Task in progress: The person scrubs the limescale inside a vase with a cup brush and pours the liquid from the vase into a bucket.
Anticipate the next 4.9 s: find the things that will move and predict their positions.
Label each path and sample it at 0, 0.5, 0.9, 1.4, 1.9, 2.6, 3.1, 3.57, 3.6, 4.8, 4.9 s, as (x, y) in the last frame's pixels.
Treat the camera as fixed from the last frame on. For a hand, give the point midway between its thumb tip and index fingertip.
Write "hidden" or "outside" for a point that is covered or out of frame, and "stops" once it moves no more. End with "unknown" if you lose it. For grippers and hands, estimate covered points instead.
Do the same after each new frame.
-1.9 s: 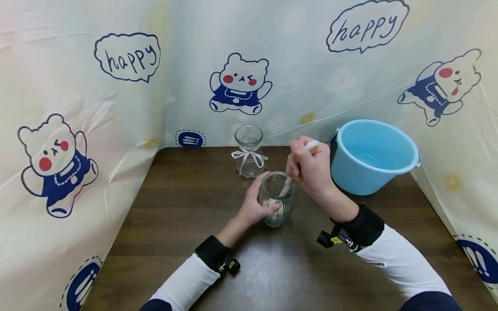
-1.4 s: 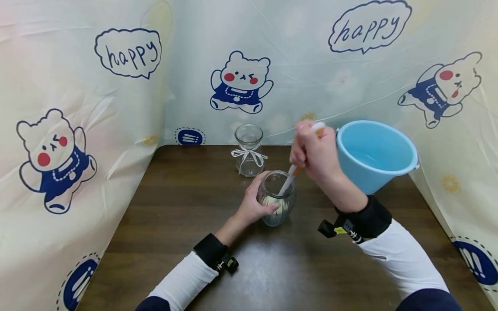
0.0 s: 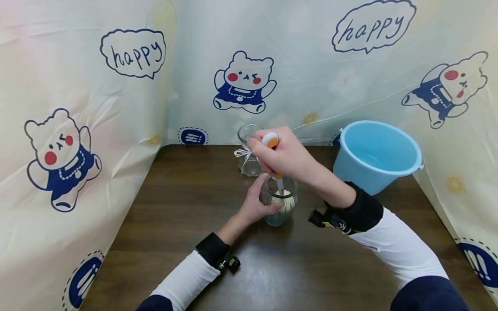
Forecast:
white and orange cup brush: (279, 180) (284, 176) (285, 169) (290, 166) (300, 164) (295, 174) (296, 175) (295, 174) (295, 174) (284, 184) (284, 180)
right hand: (251, 150) (268, 145) (276, 141) (291, 140) (310, 137) (301, 146) (300, 146) (293, 142) (291, 143) (273, 159) (273, 152)

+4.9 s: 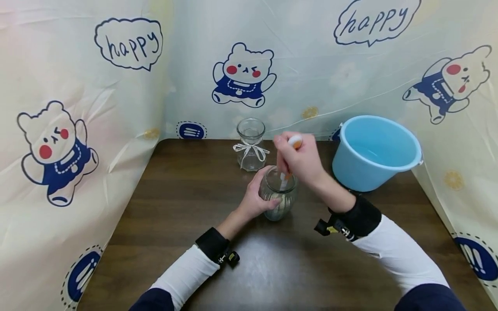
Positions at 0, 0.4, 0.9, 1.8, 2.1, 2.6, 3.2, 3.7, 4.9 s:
white and orange cup brush: (284, 176) (287, 174) (292, 168) (285, 180) (296, 175) (290, 180) (295, 177) (293, 180) (294, 173)
right hand: (272, 148) (275, 134) (283, 125) (278, 167) (291, 164) (285, 160) (287, 150) (285, 153) (288, 137)

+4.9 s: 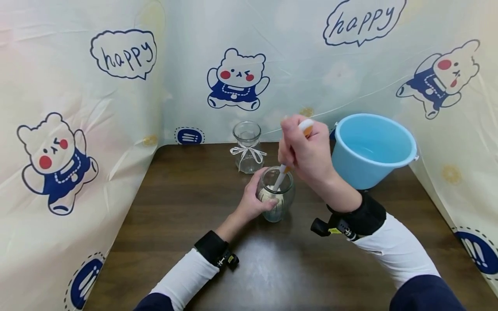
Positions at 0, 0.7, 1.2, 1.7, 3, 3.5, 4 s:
right hand: (277, 137) (286, 137) (275, 147) (278, 146) (301, 139) (281, 151) (288, 151)

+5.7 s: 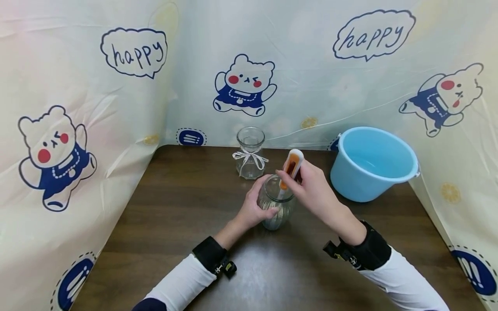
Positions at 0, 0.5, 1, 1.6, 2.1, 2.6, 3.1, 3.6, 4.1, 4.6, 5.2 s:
white and orange cup brush: (283, 187) (287, 185) (302, 172) (371, 143) (369, 177) (364, 208) (356, 222) (356, 231) (357, 231) (358, 230) (362, 232)
left hand: (269, 191) (269, 192) (269, 192) (270, 191) (271, 190) (269, 191) (270, 192) (270, 192) (270, 191) (269, 191) (248, 172)
right hand: (274, 173) (280, 168) (304, 146) (393, 107) (368, 146) (345, 181) (331, 204) (328, 209) (330, 210) (329, 202) (305, 191)

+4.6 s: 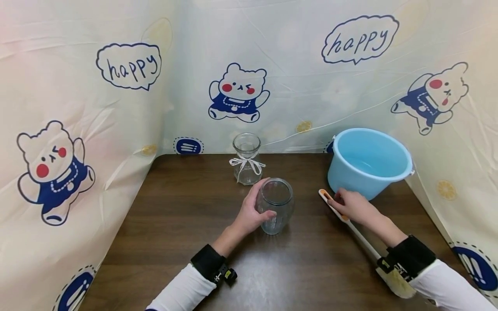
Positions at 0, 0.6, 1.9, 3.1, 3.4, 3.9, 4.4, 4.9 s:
ribbed gray glass vase: (275, 206) (275, 206) (275, 206) (290, 203) (325, 182) (407, 142) (407, 135) (419, 138)
left hand: (265, 194) (243, 176) (224, 196) (224, 199) stops
right hand: (326, 203) (301, 194) (271, 199) (286, 190) (321, 169) (404, 131) (391, 130) (376, 137)

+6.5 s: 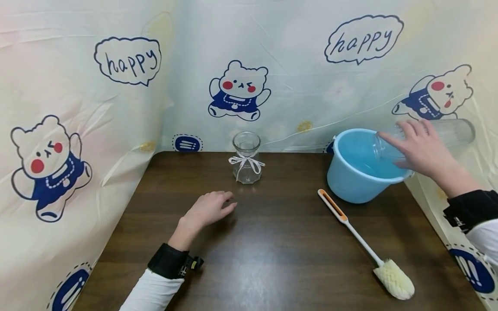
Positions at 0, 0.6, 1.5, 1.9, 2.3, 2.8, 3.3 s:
ribbed gray glass vase: (424, 140) (412, 136) (384, 154) (349, 166) (313, 171) (303, 163) (299, 159)
right hand: (381, 152) (395, 134) (378, 151) (345, 161) (310, 161) (301, 152) (294, 147)

